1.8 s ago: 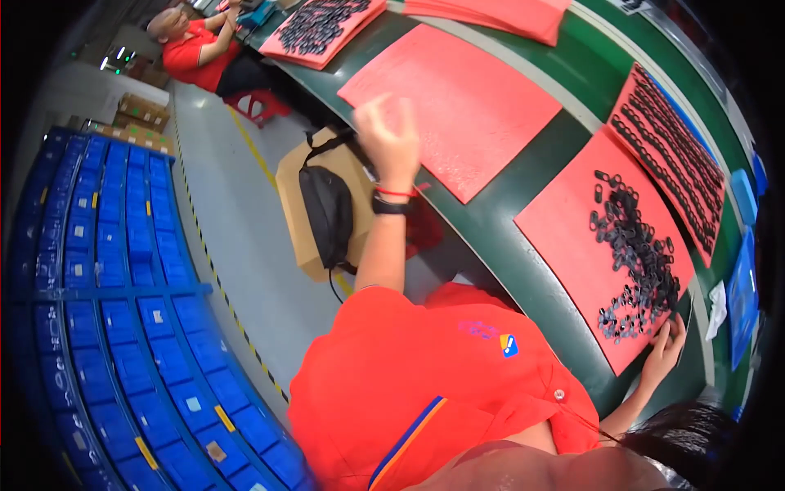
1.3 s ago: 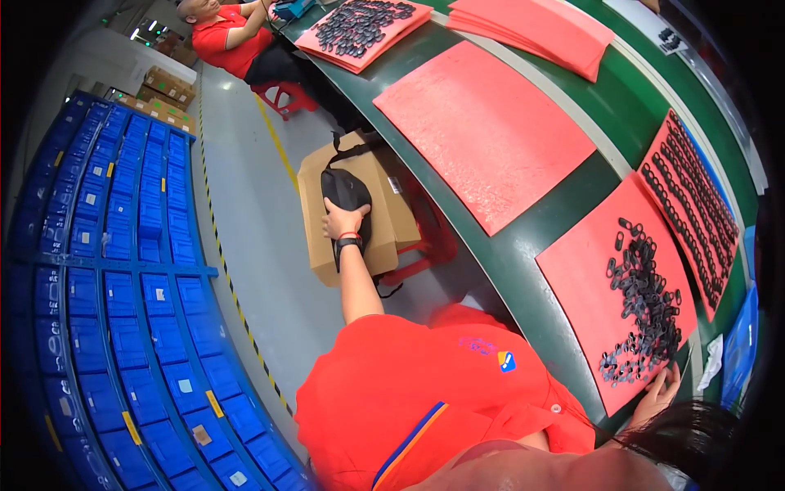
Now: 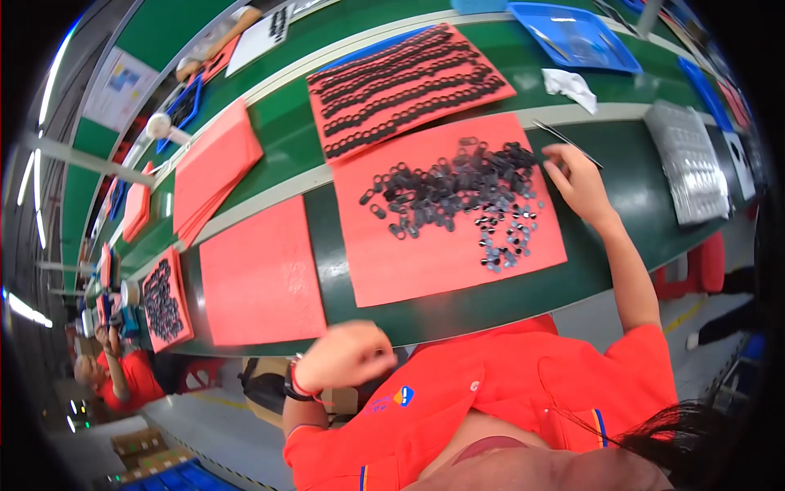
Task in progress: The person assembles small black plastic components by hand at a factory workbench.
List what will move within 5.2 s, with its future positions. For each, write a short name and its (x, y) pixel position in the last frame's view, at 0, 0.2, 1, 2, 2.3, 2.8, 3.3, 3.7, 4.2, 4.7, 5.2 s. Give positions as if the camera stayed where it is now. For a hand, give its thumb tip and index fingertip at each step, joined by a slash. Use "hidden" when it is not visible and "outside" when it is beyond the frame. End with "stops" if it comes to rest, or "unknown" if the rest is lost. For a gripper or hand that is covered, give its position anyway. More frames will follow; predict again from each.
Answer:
black oval plastic piece: hidden hidden hidden hidden hidden hidden (439, 216) (428, 203) (434, 199) (452, 205) (451, 209)
left hand: (386, 359)/(385, 350) (347, 208)/(336, 197) (323, 157)/(319, 150) (448, 229)/(438, 210) (453, 236)/(445, 215) (447, 231)/(444, 213) (434, 216)/(433, 209) (425, 209)/(424, 200) (424, 202)/(428, 192) (442, 213)/(445, 199) (443, 215)/(447, 203)
right hand: (552, 167)/(549, 154) (553, 142)/(553, 132) (510, 97)/(507, 91) (537, 163)/(535, 157) (483, 210)/(478, 204) (476, 214)/(472, 206) (479, 185)/(471, 178) (480, 193)/(475, 192) (471, 213)/(467, 210) (467, 204)/(470, 202) (465, 207)/(468, 206)

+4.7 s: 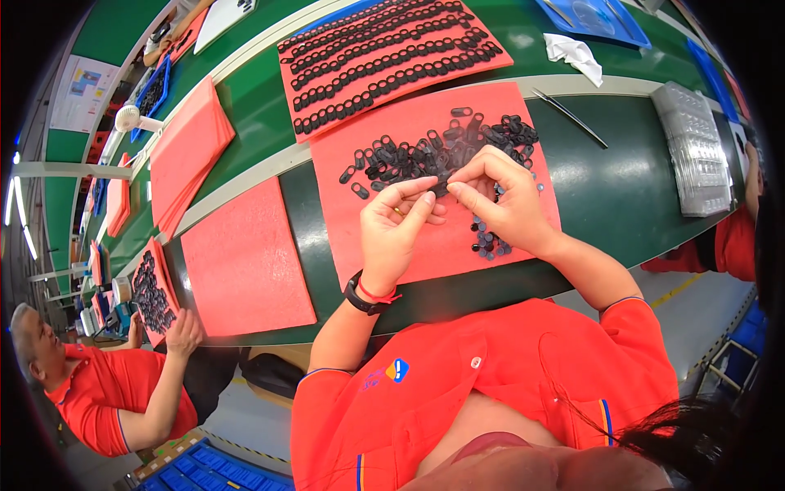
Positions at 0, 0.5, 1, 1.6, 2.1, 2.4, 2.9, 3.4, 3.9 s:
black oval plastic piece: (442, 187) (440, 191) (439, 196) (445, 195) (451, 190) (451, 194) (452, 195) (454, 199) (452, 202)
left hand: (430, 195)/(433, 179) (432, 198)/(436, 183) (433, 201)/(435, 189) (438, 200)/(442, 190) (443, 195)/(445, 188) (446, 198)/(447, 191) (447, 202)/(448, 196) stops
right hand: (459, 187)/(461, 184) (456, 189)/(460, 188) (451, 194)/(459, 193) (454, 193)/(465, 193) (458, 186)/(471, 187) (461, 189)/(471, 188) (460, 193)/(460, 188) (460, 196)/(466, 197) (459, 200)/(463, 200)

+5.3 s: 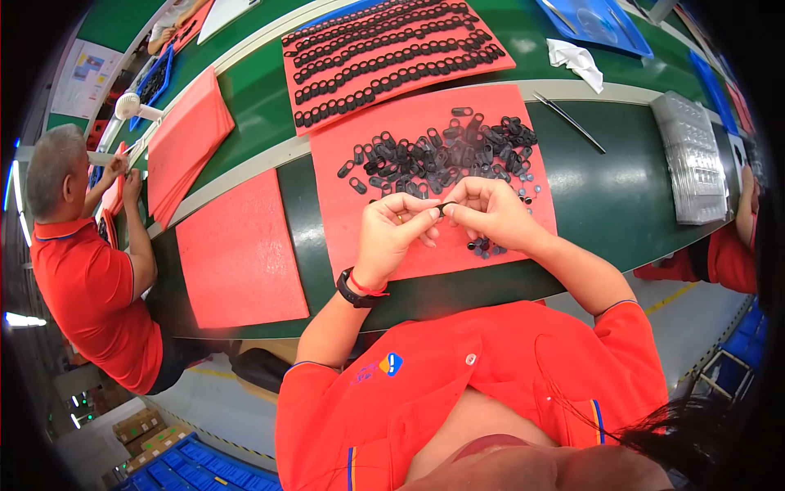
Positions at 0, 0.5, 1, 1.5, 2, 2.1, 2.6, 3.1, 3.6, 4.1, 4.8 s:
black oval plastic piece: (444, 207) (445, 208) (447, 210) (449, 209) (449, 209) (449, 209) (449, 209) (449, 206) (407, 194) (244, 244) (243, 249)
left hand: (434, 211)/(436, 204) (436, 211)/(437, 206) (436, 213)/(438, 209) (436, 213)/(439, 208) (437, 214)/(440, 208) (438, 214)/(441, 209) (440, 212)/(440, 208) (438, 212)/(439, 204) (397, 198)/(397, 193) (233, 238)/(230, 238) (433, 168)/(432, 151)
right hand: (450, 210)/(451, 212) (447, 211)/(450, 210) (447, 214)/(452, 213) (448, 213)/(453, 212) (448, 214)/(455, 212) (448, 214)/(455, 212) (446, 211)/(454, 211) (448, 212)/(452, 212) (452, 202)/(454, 200) (451, 175)/(444, 160) (450, 180)/(450, 173)

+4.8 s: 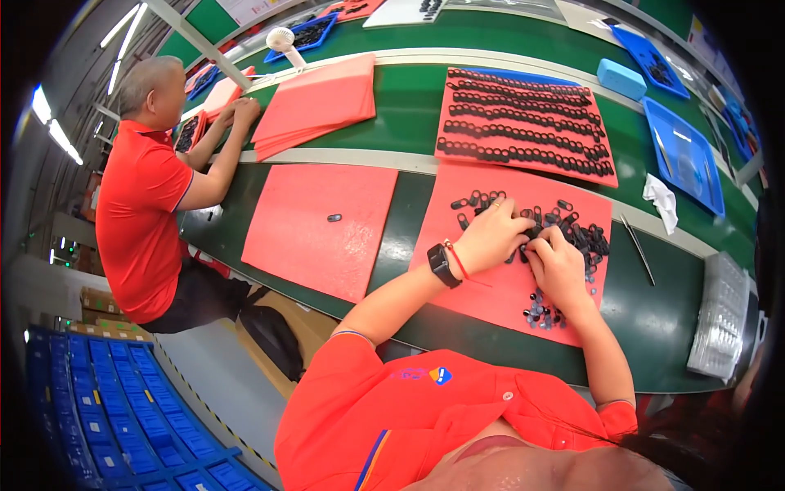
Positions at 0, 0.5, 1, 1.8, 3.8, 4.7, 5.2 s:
left hand: (524, 236)/(530, 222) (524, 225)/(521, 226) (333, 444)/(342, 466) (520, 255)/(511, 255) (518, 251)/(523, 244) (511, 322)/(530, 294) (534, 272)/(531, 249)
right hand: (533, 251)/(536, 246) (534, 252)/(536, 248) (533, 252)/(536, 248) (546, 253)/(544, 247) (535, 263)/(535, 257) (549, 254)/(552, 251) (551, 254)/(553, 251)

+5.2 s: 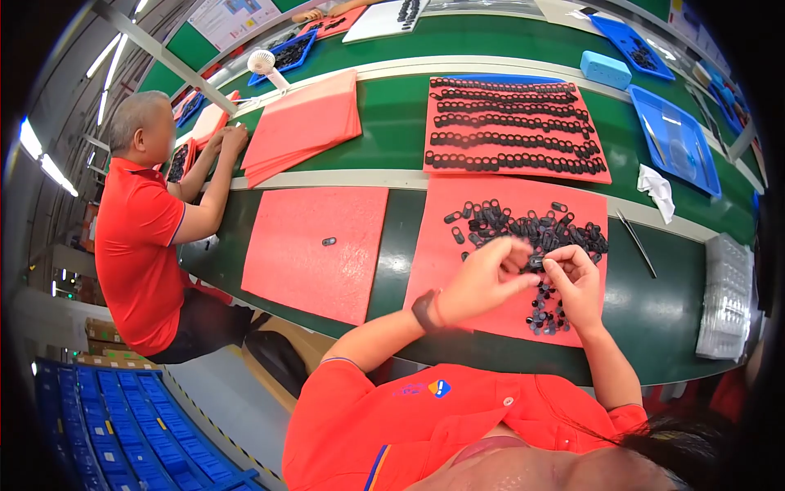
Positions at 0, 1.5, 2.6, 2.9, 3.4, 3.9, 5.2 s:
black oval plastic piece: (537, 261) (533, 261) (524, 266) (524, 265) (524, 269) (522, 269) (527, 274)
left hand: (532, 282)/(528, 259) (521, 263)/(524, 253) (515, 264)/(519, 257) (516, 266)/(520, 258) (514, 267)/(516, 262) (513, 268)/(516, 262) (516, 274)/(521, 267)
right hand: (548, 262)/(551, 258) (542, 267)/(546, 262) (534, 268)/(539, 269) (533, 269)/(538, 270) (532, 267)/(540, 271) (529, 272)/(525, 273) (526, 278)/(527, 279)

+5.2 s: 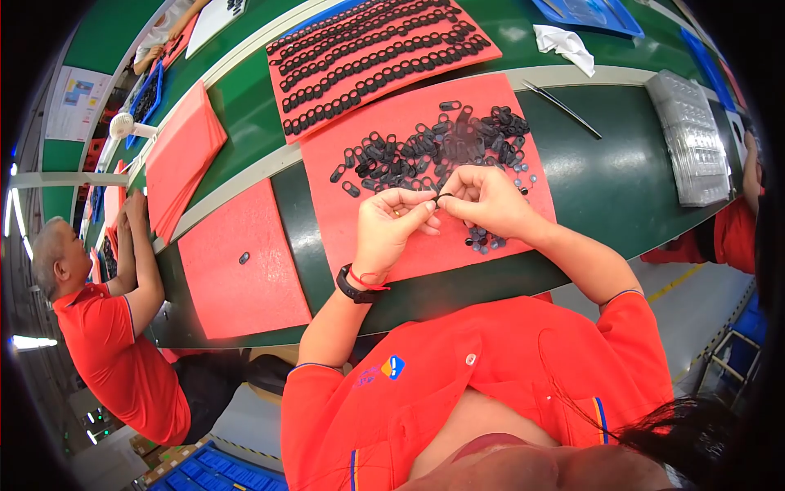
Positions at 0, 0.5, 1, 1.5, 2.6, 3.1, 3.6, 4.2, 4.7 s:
black oval plastic piece: (442, 198) (444, 199) (444, 200) (447, 205) (244, 229) stops
black oval plastic piece: (336, 173) (336, 173) (336, 173) (336, 173) (336, 173) (330, 163) (425, 189) (430, 192) (423, 191)
left hand: (429, 202)/(433, 192) (434, 205)/(436, 196) (434, 204)/(435, 197) (443, 204)/(444, 200) (307, 176)/(299, 169) (332, 165)/(325, 168) (416, 192)/(417, 184) (418, 194)/(422, 186) (411, 192)/(415, 182)
right hand: (444, 201)/(448, 200) (444, 203)/(452, 202) (444, 205)/(452, 204) (455, 200)/(463, 200) (451, 195)/(453, 190) (460, 178)/(464, 174) (461, 194)/(467, 184) (455, 189)/(454, 181) (455, 201)/(454, 195)

